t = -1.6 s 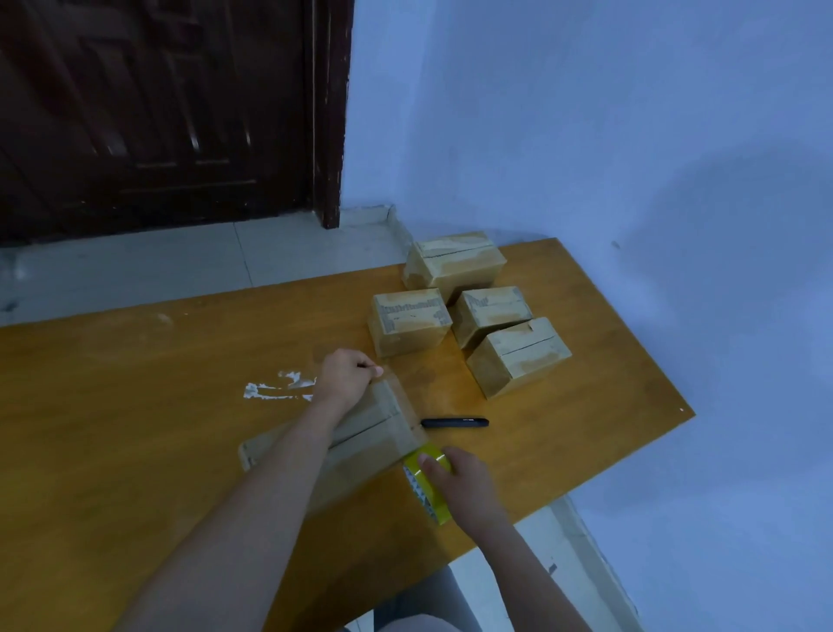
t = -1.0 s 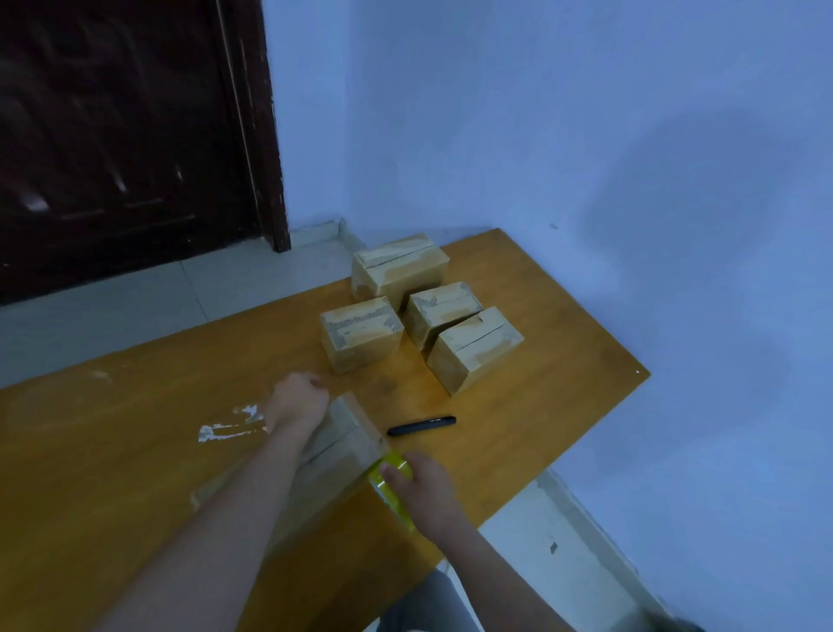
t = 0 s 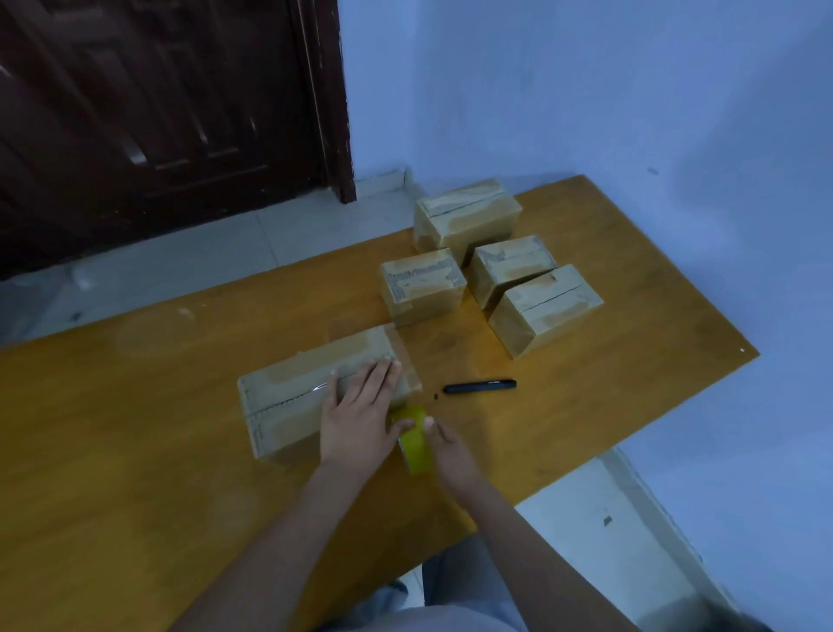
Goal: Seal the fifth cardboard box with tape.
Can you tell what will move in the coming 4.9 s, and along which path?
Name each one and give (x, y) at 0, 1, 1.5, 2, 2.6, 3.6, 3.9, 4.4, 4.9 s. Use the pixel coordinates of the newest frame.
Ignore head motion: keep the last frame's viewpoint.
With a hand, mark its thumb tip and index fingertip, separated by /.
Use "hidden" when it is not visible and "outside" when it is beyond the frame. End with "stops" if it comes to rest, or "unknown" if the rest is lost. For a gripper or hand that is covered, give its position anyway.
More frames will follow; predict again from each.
long cardboard box: (325, 395) (325, 393) (324, 393) (322, 395) (317, 388) (316, 394) (315, 393) (307, 380) (310, 392)
yellow tape roll: (414, 439) (418, 438) (419, 438) (421, 456) (464, 448) (454, 445) (447, 443) (453, 441) (427, 409)
black pen-shaped cutter: (479, 386) (458, 401) (472, 408) stops
left hand: (408, 423)/(389, 363) (406, 419)/(387, 362) (409, 412)/(388, 361) (398, 392)/(389, 369) (401, 350)/(371, 326) (404, 360)/(403, 361) (404, 406)/(391, 399) (386, 412)/(394, 369) (340, 374)/(283, 366)
right hand: (418, 413)/(411, 431) (460, 409)/(470, 413) (419, 414)/(412, 402) (416, 440)/(416, 440) (462, 429)/(464, 430) (449, 420)/(449, 421) (442, 420)/(442, 420) (447, 418)/(446, 418) (423, 386)/(419, 386)

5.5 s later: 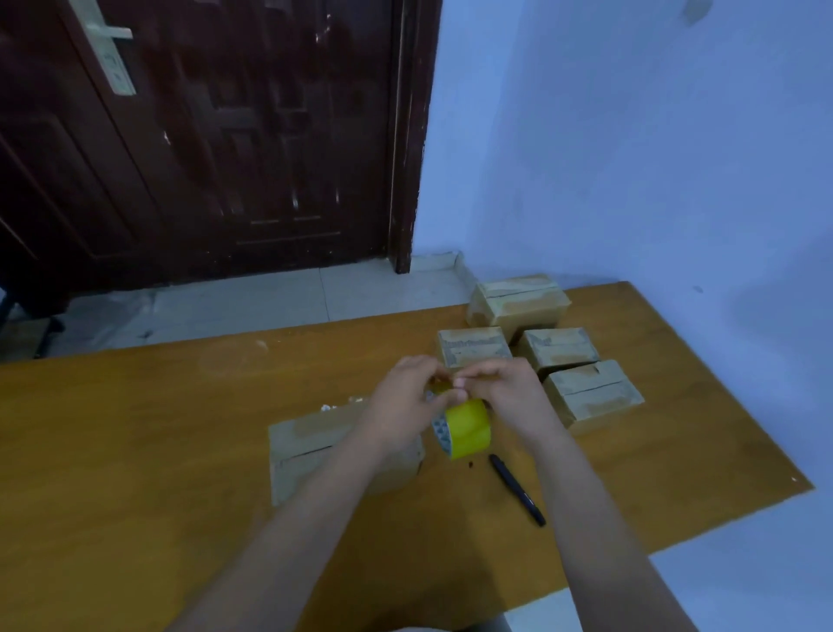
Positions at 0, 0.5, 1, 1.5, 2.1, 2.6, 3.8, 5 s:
long cardboard box: (341, 453) (341, 453) (341, 453) (341, 453) (352, 441) (343, 432) stops
yellow tape roll: (462, 426) (457, 364) (438, 476) (432, 480) (435, 485) (425, 477) (418, 513) (420, 515)
black pen-shaped cutter: (517, 490) (517, 490) (517, 490) (517, 490) (517, 490) (517, 490) (486, 462) (505, 478)
left hand: (466, 387)/(453, 375) (426, 358)/(436, 366) (405, 369)/(397, 384) (397, 372)/(393, 386) (390, 390)/(380, 399) (413, 426)/(400, 414) (425, 479)/(403, 390) (426, 474)/(404, 392)
right hand: (455, 384)/(449, 380) (471, 351)/(455, 364) (430, 452)/(447, 484) (423, 449)/(444, 476) (428, 455)/(436, 484) (421, 473)/(413, 475) (488, 476)/(491, 475) (409, 479)/(415, 490)

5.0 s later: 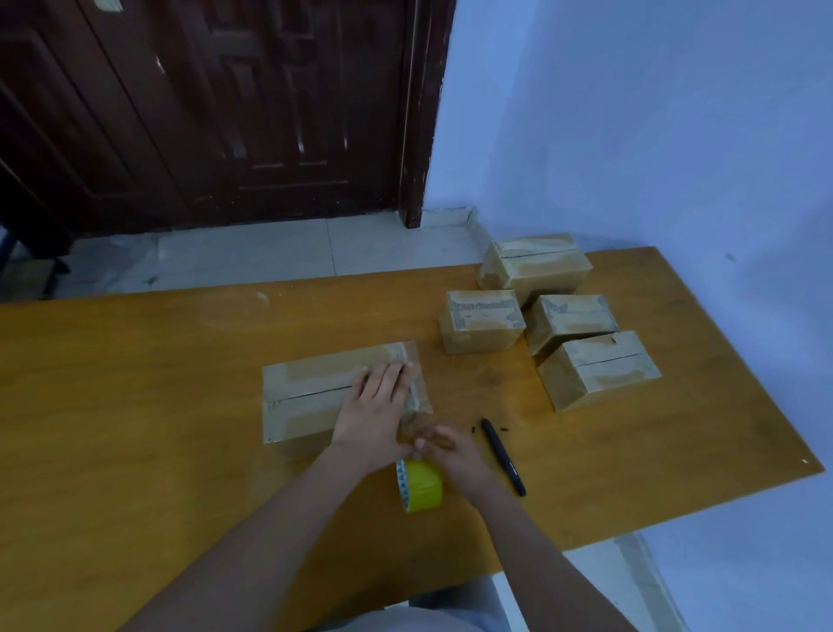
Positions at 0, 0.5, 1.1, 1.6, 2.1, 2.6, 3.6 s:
long cardboard box: (338, 395) (334, 386) (332, 384) (329, 380) (330, 382) (332, 388) (477, 375)
yellow tape roll: (419, 482) (433, 479) (452, 467) (451, 466) (447, 471) (452, 467) (585, 451)
left hand: (427, 440)/(408, 355) (397, 436)/(397, 377) (410, 353)/(404, 347) (429, 347)/(412, 356) (396, 422)/(393, 412) (382, 346)/(373, 338) (428, 362)/(403, 366)
right hand: (410, 443)/(416, 454) (429, 455)/(429, 455) (449, 443)/(451, 444) (448, 446)/(451, 449) (442, 445)/(444, 449) (455, 435)/(453, 440) (510, 386)/(525, 360)

